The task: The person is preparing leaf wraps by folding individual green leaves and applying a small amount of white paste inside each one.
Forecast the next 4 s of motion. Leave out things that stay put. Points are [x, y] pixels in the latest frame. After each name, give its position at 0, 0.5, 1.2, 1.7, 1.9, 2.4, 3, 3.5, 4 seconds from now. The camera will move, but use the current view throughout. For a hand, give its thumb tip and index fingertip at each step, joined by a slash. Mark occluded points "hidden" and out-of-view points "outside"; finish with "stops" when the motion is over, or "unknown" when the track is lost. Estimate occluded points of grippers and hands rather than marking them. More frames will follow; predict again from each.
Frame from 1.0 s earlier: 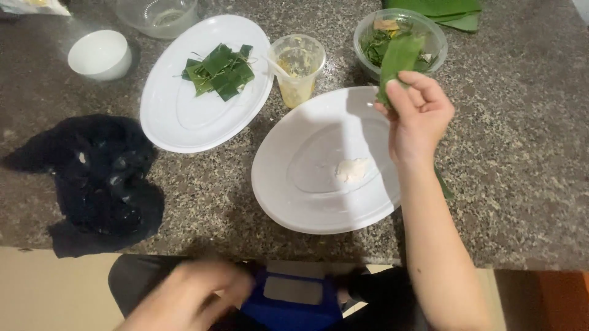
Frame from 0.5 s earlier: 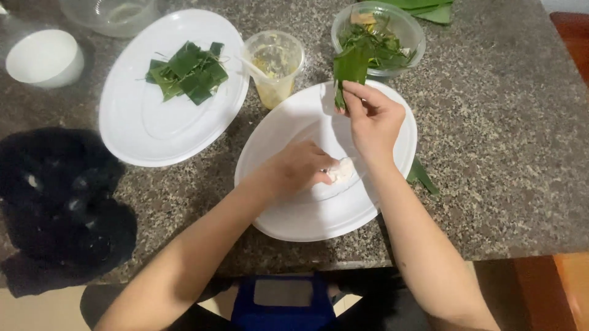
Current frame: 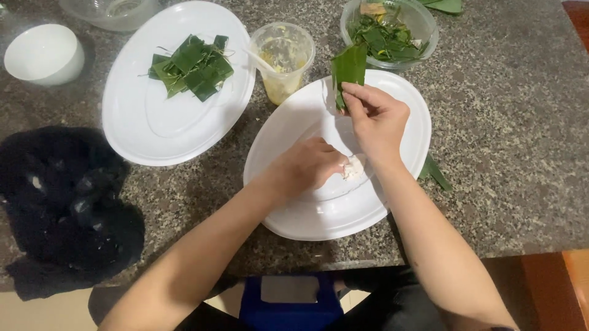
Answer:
green leaf strip: [348, 72] [342, 75] [316, 82] [310, 93] [311, 96] [313, 97] [324, 88] [322, 92] [335, 87]
small lump of white paste: hidden hidden [310, 104] [315, 113] [316, 111] [318, 106] [324, 104] [326, 105] [339, 97]
left hand: [342, 173]/[338, 168] [341, 174]/[346, 173] [313, 112]/[307, 97] [320, 115]/[318, 106] [320, 120]/[320, 108] [319, 117]/[314, 110] [309, 108]/[313, 102] [316, 113]/[312, 109] [338, 152]/[340, 149]
right hand: [350, 95]/[348, 86] [345, 97]/[343, 88] [328, 113]/[324, 90] [320, 118]/[315, 101] [321, 121]/[318, 113] [318, 116]/[317, 113] [326, 110]/[322, 102] [320, 116]/[322, 104] [333, 105]/[334, 98]

